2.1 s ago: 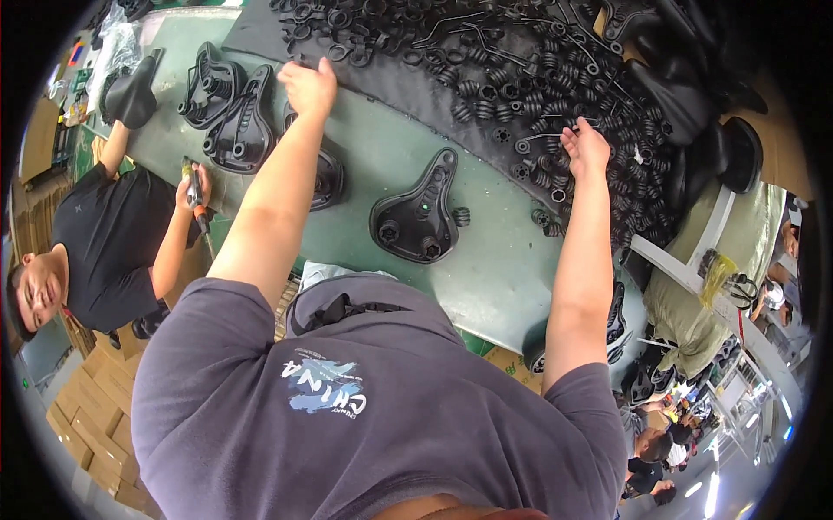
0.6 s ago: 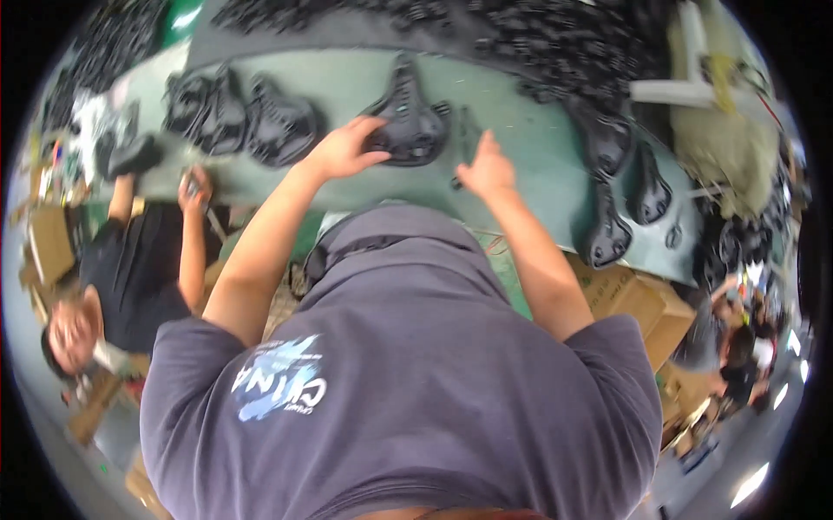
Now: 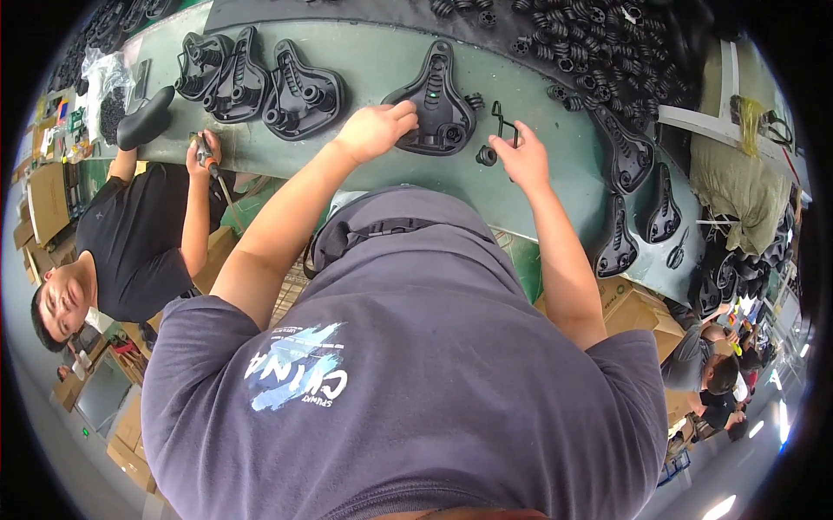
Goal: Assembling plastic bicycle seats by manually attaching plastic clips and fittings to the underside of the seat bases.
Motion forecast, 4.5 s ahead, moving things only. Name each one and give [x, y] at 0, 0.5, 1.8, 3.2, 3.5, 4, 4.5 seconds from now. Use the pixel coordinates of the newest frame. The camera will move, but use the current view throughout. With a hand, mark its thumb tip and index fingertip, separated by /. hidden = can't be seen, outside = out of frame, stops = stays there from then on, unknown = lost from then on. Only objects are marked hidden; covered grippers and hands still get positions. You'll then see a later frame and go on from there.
black plastic seat base: [433, 108] [432, 106] [422, 106] [325, 103] stops
black wire seat rail: [498, 133] [486, 103] [437, 99] hidden hidden hidden hidden
left hand: [403, 131]/[406, 124] [404, 144]/[413, 118] [386, 96]/[380, 100] [409, 102]/[408, 106] [699, 261]/[744, 275] unknown
right hand: [489, 140]/[516, 125] [486, 79]/[477, 86] [461, 100]/[474, 88] [492, 177]/[498, 170] [495, 247]/[498, 241] [500, 282]/[505, 278] [532, 266]/[540, 259]

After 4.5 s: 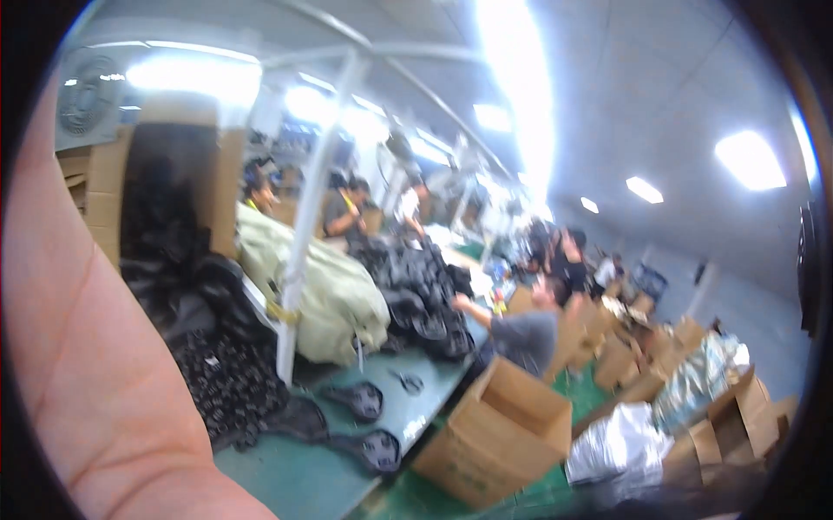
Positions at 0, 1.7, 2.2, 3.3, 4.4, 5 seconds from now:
black plastic seat base: [294, 420] [294, 420] [294, 420] [268, 499] [202, 453] [202, 453]
black seat base with green sticker: [368, 448] [368, 448] [364, 453] [330, 457] [267, 492] [267, 492]
black plastic seat base: [357, 399] [357, 399] [357, 399] [346, 411] [283, 445] [283, 445]
black coil spring: hidden hidden hidden hidden [234, 443] [206, 492]
black coil spring: hidden hidden hidden hidden [290, 430] [249, 454]
right hand: [380, 514]/[375, 505] [439, 347]/[427, 345] [373, 445]/[363, 417] [347, 451]/[345, 434] [296, 437]/[288, 427] [253, 462]/[246, 457]

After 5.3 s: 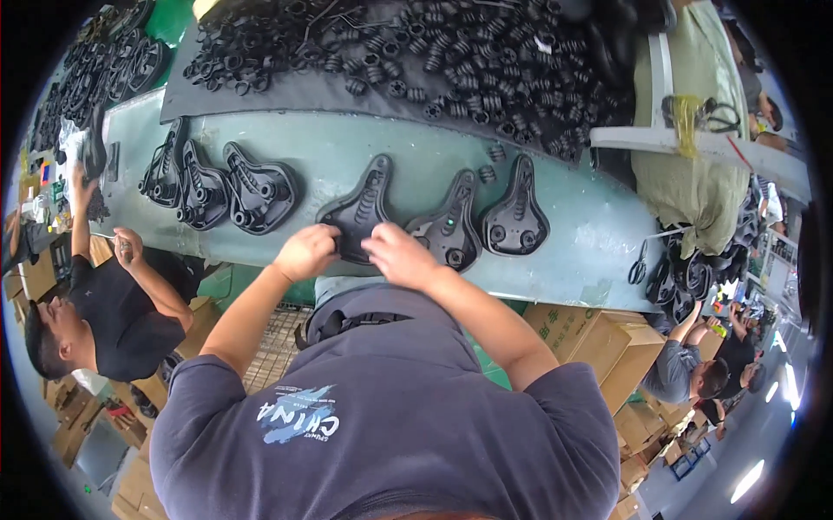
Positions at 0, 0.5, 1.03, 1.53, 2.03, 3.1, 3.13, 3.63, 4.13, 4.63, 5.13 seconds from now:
black plastic seat base: [361, 214] [360, 197] [369, 187] [369, 187] [369, 187] [369, 187] [369, 187] [373, 188] [372, 189] [372, 187] [370, 179]
black wire seat rail: hidden hidden hidden hidden [352, 12] [452, 179] [455, 183] [447, 212] [463, 212] [404, 198] [365, 184]
black plastic double-ring clip: hidden hidden hidden hidden hidden [316, 213] [320, 215] [360, 210] [367, 211] [366, 209] hidden
black coil spring: [335, 242] [339, 219] [344, 211] [344, 211] [344, 211] [344, 211] [344, 211] hidden hidden hidden hidden
black coil spring: [459, 200] [424, 206] [387, 214] [387, 214] [387, 214] [387, 214] [387, 214] [387, 214] [387, 214] hidden hidden
left hand: [334, 257]/[329, 247] [339, 234]/[336, 218] [307, 138]/[288, 121] [289, 94]/[265, 85] [285, 93]/[262, 88] [323, 217]/[315, 200] [327, 221]/[319, 201] [348, 217]/[359, 190] [349, 220]/[353, 192] stops
right hand: [375, 258]/[369, 245] [381, 241]/[375, 231] [409, 135]/[412, 119] outside [371, 7]/[381, 1] [465, 144]/[462, 126] [469, 146]/[464, 132] [453, 199]/[454, 173] [447, 249]/[482, 210] [396, 172]/[397, 179] [359, 174]/[387, 154]

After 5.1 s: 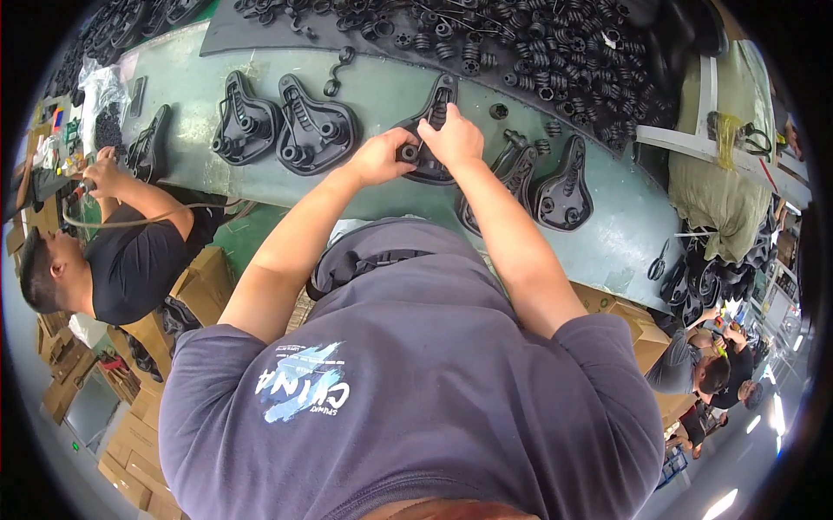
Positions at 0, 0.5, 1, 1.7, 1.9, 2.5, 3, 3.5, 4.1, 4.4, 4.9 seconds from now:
black plastic seat base: [431, 133] [435, 124] [367, 158] [303, 130] stops
black seat base with green sticker: [501, 190] [501, 190] [498, 200] [416, 160] [408, 154] [411, 152] [418, 147] [417, 143] [411, 150] stops
black wire seat rail: [424, 136] [434, 125] [366, 158] [298, 130] stops
black wire seat rail: [508, 151] [508, 151] [508, 151] [508, 151] [508, 151] [508, 151] [508, 151] [508, 151] [508, 151] [477, 111] [494, 167]
black plastic double-ring clip: [338, 71] [338, 71] [338, 71] [338, 71] [338, 71] [338, 71] [338, 71] [338, 71] [359, 72] [378, 105] [382, 132]
black coil spring: hidden hidden hidden hidden [509, 121] [499, 110] [403, 155] [395, 163] [387, 172] stops
black coil spring: hidden hidden hidden [546, 149] [534, 151] [492, 156] [447, 164] [439, 170] [431, 177] stops
left hand: [407, 171]/[411, 147] [429, 115]/[409, 109] [339, 166]/[329, 168] [351, 137]/[345, 124] [382, 151]/[376, 130] [385, 150]/[386, 125] [402, 168]/[407, 144] [391, 172]/[395, 148] [344, 79]/[342, 75] [368, 106]/[356, 104] [379, 143]/[378, 119]
right hand: [420, 125]/[448, 112] [426, 126]/[454, 104] [507, 201]/[531, 188] [445, 158]/[455, 148] [508, 138]/[520, 125] [490, 117]/[503, 111] [429, 175]/[442, 142] [412, 179]/[423, 175] [442, 146]/[439, 132] [477, 143]/[484, 124] [483, 163]/[509, 145]

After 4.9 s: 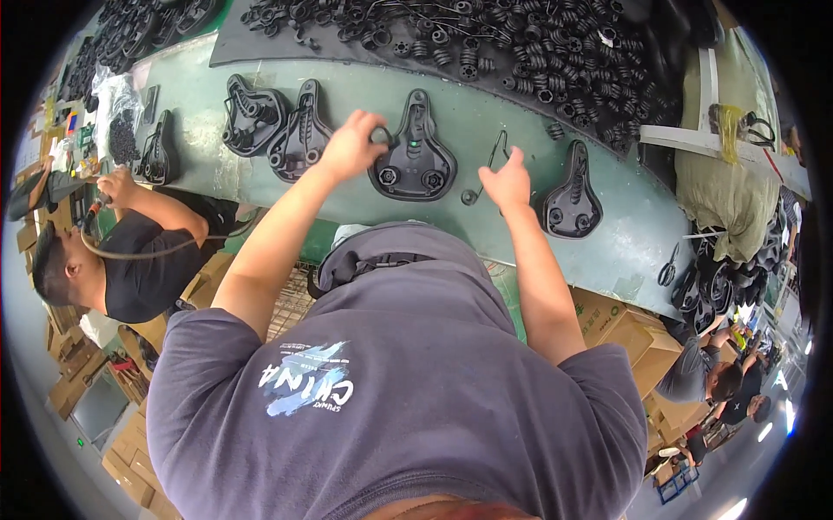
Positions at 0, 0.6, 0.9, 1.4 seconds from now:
black wire seat rail: [489, 168] [401, 152] [404, 150] [412, 146]
black plastic double-ring clip: [381, 138] [387, 176] hidden hidden
left hand: [379, 149]/[378, 125] [388, 191]/[390, 166] [396, 174]/[384, 142] [403, 134]/[390, 131]
right hand: [485, 167]/[511, 148] [406, 127]/[425, 128] [396, 142]/[424, 119] [400, 142]/[427, 112]

